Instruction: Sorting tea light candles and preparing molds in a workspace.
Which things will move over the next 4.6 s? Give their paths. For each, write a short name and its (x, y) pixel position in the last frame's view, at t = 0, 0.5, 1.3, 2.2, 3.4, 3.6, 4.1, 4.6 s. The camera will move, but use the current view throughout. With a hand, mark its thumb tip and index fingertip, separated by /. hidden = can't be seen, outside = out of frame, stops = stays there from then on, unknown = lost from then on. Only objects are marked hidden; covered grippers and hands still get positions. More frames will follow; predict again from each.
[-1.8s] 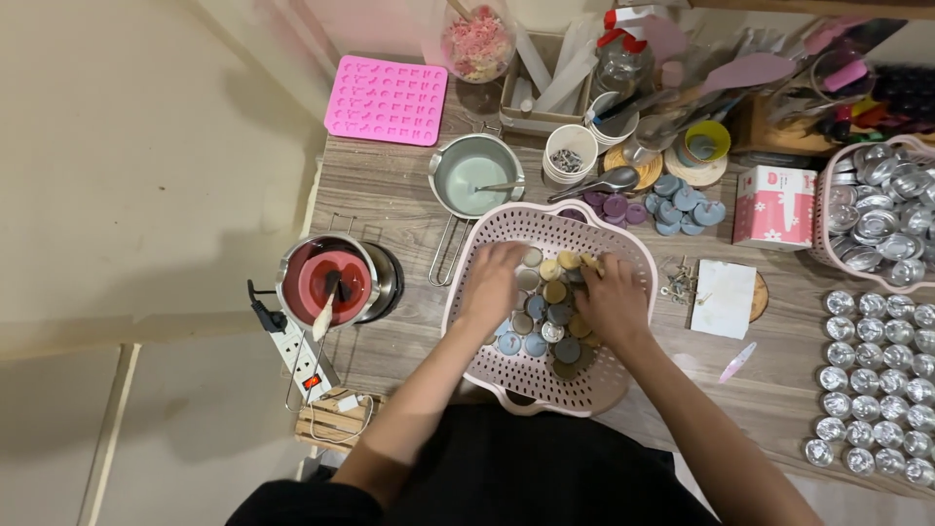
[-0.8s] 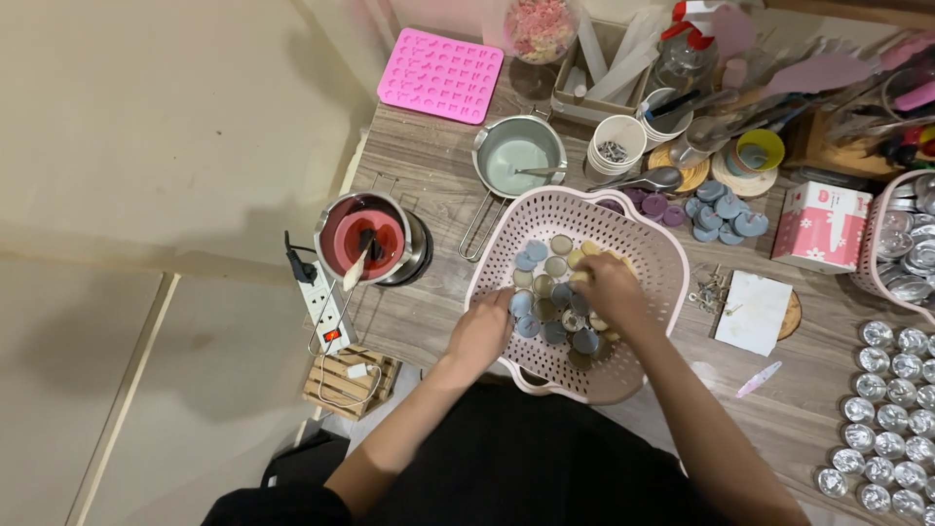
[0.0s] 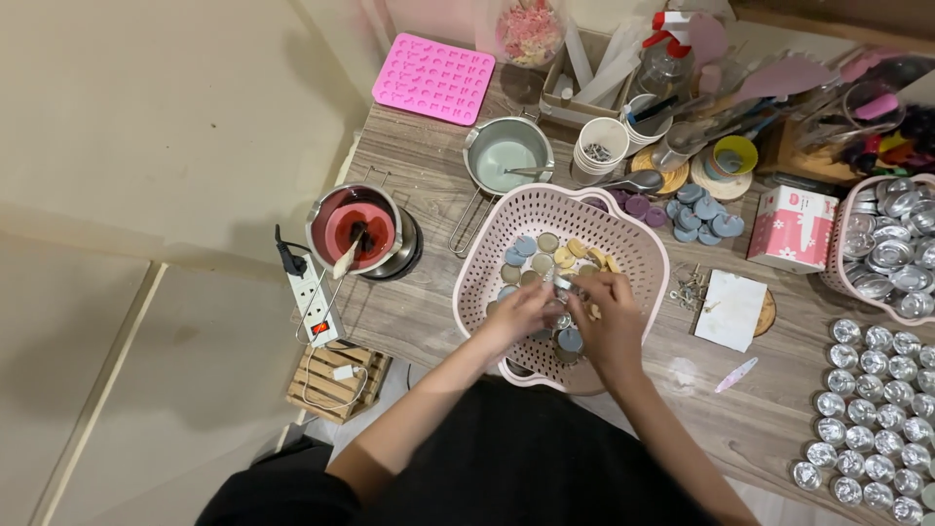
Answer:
blue wax tea light disc: (562, 282) (567, 265) (595, 275) (609, 282) (615, 278) (615, 275) (597, 266) (600, 260)
aluminium tea light cup: (562, 285) (566, 268) (590, 276) (605, 280) (612, 276) (612, 273) (594, 266) (592, 261)
left hand: (548, 291)/(549, 283) (543, 259)/(575, 249) (577, 274)/(594, 276) (598, 284)/(611, 268) (602, 281)/(612, 258) (601, 280)/(608, 258) (579, 259)/(598, 272) (605, 289)/(611, 232)
right hand: (567, 299)/(575, 285) (594, 299)/(621, 276) (607, 280)/(609, 272) (627, 278)/(630, 284) (636, 269)/(616, 259) (640, 270)/(623, 261) (617, 266)/(624, 275) (622, 268)/(606, 280)

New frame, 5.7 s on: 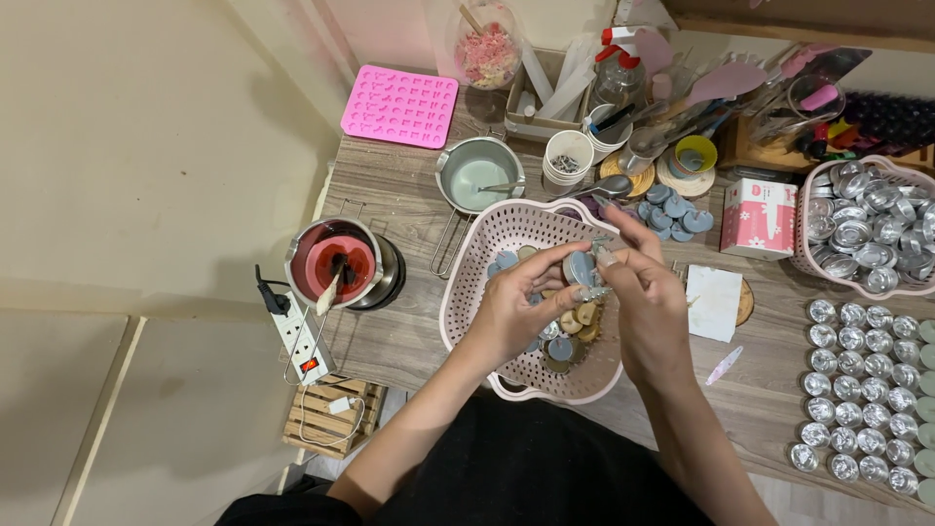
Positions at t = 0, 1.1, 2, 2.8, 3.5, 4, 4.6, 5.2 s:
blue wax tea light disc: (580, 269) (573, 284) (590, 274) (604, 286) (597, 284) (587, 271) (578, 289) (578, 291)
aluminium tea light cup: (574, 269) (570, 287) (588, 276) (602, 289) (599, 280) (587, 274) (578, 289) (578, 291)
left hand: (584, 296)/(586, 244) (555, 270)/(586, 296) (583, 286)/(606, 254) (573, 277)/(620, 257) (584, 273)/(605, 259) (567, 257)/(591, 247) (571, 263)/(581, 234) (577, 273)/(587, 244)
right hand: (608, 262)/(588, 274) (588, 284)/(594, 290) (602, 277)/(589, 293) (635, 288)/(630, 295) (616, 282)/(594, 261) (659, 255)/(619, 240) (637, 298)/(619, 271) (623, 308)/(614, 291)

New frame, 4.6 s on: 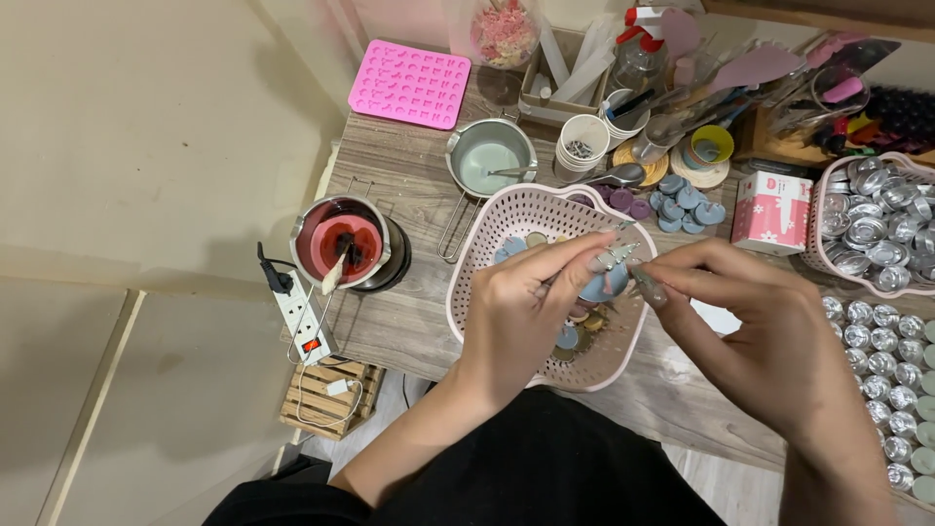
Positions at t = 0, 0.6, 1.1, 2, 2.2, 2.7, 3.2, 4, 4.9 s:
blue wax tea light disc: (600, 282) (600, 285) (604, 289) (607, 296) (606, 298) (601, 295) (606, 289) (592, 293) (591, 308)
aluminium tea light cup: (600, 282) (600, 285) (604, 289) (607, 296) (606, 298) (601, 295) (606, 289) (592, 290) (592, 305)
left hand: (597, 256)/(607, 226) (601, 266)/(612, 236) (600, 270)/(608, 238) (605, 280)/(616, 247) (603, 282)/(613, 250) (600, 274)/(607, 248) (577, 265)/(608, 275) (564, 279)/(594, 260) (571, 293)/(596, 308)
right hand: (660, 294)/(642, 266) (646, 303)/(636, 285) (647, 309)/(635, 273) (642, 316)/(634, 277) (637, 321)/(634, 282) (664, 331)/(642, 287) (658, 321)/(641, 288) (642, 310)/(631, 279) (643, 338)/(627, 298)

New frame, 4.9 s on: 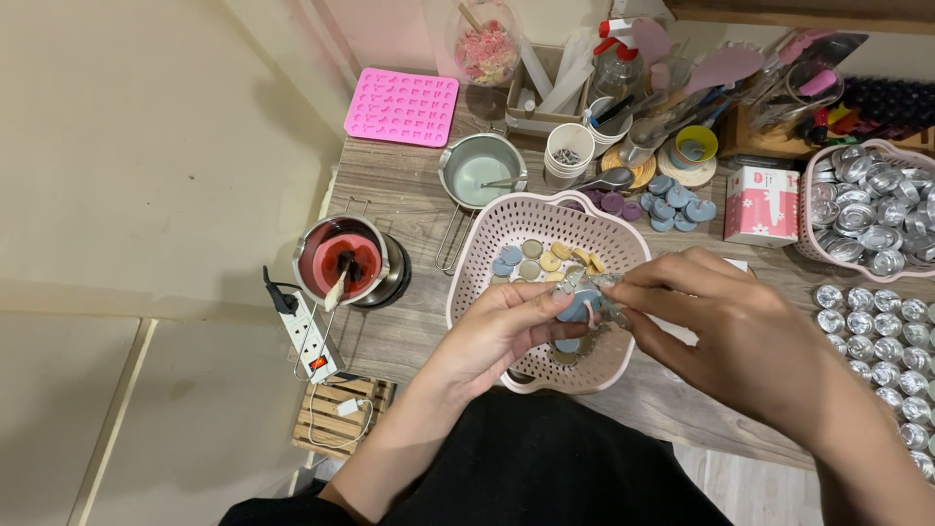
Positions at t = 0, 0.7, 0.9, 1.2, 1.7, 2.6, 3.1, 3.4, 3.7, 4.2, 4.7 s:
blue wax tea light disc: (581, 305) (582, 311) (580, 312) (576, 315) (596, 319) (576, 279) (684, 243) (681, 223) (678, 204) hidden hidden
aluminium tea light cup: (581, 302) (582, 310) (580, 311) (576, 315) (593, 322) (568, 276) (551, 252) (558, 252) (615, 262) (764, 276) outside
left hand: (562, 293)/(587, 306) (561, 299)/(587, 312) (562, 303)/(586, 306) (562, 309)/(585, 293) (573, 321)/(595, 297) (556, 283)/(578, 245) (522, 242)/(564, 225) (569, 283)/(552, 232) (623, 286)/(602, 232) (780, 292)/(788, 235) (599, 267)/(566, 222)
right hand: (632, 331)/(614, 293) (628, 335)/(609, 297) (629, 337)/(612, 301) (621, 340)/(604, 303) (615, 316)/(608, 284) (592, 273)/(592, 287) (703, 235)/(704, 242) (699, 220)/(702, 225) (680, 196)/(693, 206) (777, 277)/(751, 283) outside

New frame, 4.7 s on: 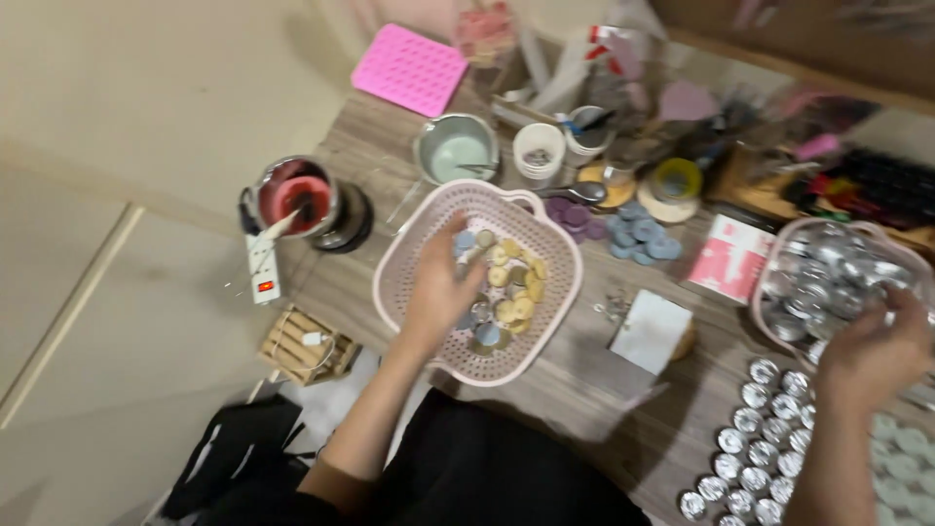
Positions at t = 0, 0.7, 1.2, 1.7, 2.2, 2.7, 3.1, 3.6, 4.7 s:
blue wax tea light disc: hidden hidden hidden hidden (398, 252) (401, 264) (415, 268) (454, 264) hidden
aluminium tea light cup: hidden hidden hidden hidden (398, 255) (400, 267) (409, 273) (414, 251) (573, 294)
left hand: (483, 264)/(461, 211) (403, 282)/(395, 252) (368, 275)/(376, 254) (374, 279)/(388, 258) (382, 254)/(416, 258) (379, 251)/(416, 248) (393, 258)/(432, 249) (405, 264)/(435, 232) (573, 311)/(571, 241)
right hand: (882, 314)/(892, 301) (438, 251)/(447, 228) (446, 229)/(451, 228) (453, 242)/(461, 229) (396, 264)/(401, 253) (405, 284)/(412, 251) (412, 283)/(418, 273) (457, 269)/(457, 279) (607, 281)/(575, 276)

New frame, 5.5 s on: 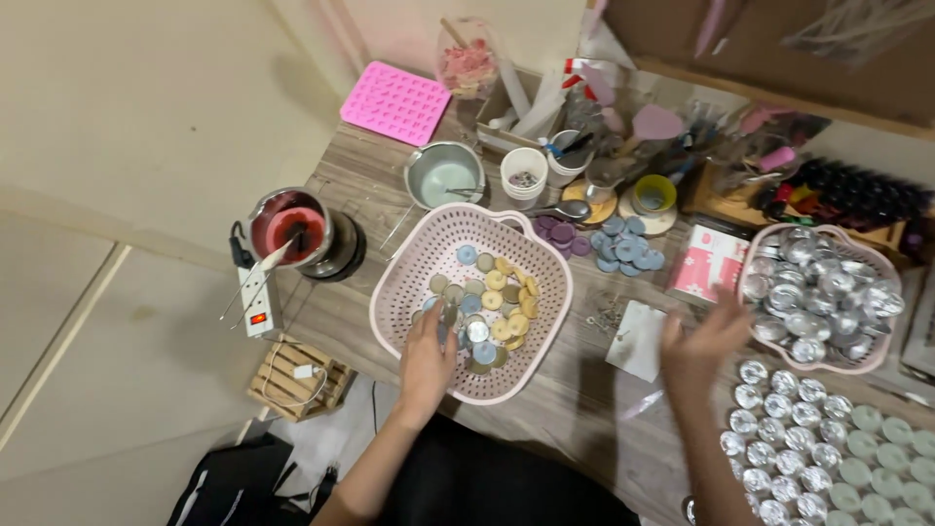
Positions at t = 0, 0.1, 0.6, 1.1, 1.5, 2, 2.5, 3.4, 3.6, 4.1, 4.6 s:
blue wax tea light disc: hidden hidden hidden (436, 283) (455, 289) (632, 232) hidden hidden hidden hidden hidden
aluminium tea light cup: hidden hidden hidden (432, 283) (447, 286) (432, 264) (571, 306) hidden hidden hidden hidden
blue tea light in aluminium cup: (466, 254) (466, 254) (466, 254) (466, 254) (466, 254) (466, 254) (466, 254) (466, 254) (466, 254) (492, 281) (491, 305)
left hand: (448, 326)/(442, 302) (442, 328)/(428, 293) (412, 302)/(402, 265) (405, 291)/(410, 272) (443, 295)/(457, 273) (446, 282)/(434, 245) (568, 322)/(565, 283) (454, 282)/(445, 257) (472, 261)/(462, 248) (482, 280)/(496, 283) (478, 304)/(493, 309)
right hand: (673, 312)/(722, 291) (596, 328)/(624, 301) (467, 315)/(474, 303) (450, 296)/(452, 286) (460, 296)/(460, 302) (640, 225)/(648, 232) (594, 306)/(573, 307) (833, 379)/(870, 382) (766, 436)/(801, 430) (548, 347)/(572, 311) (483, 311)/(489, 287)

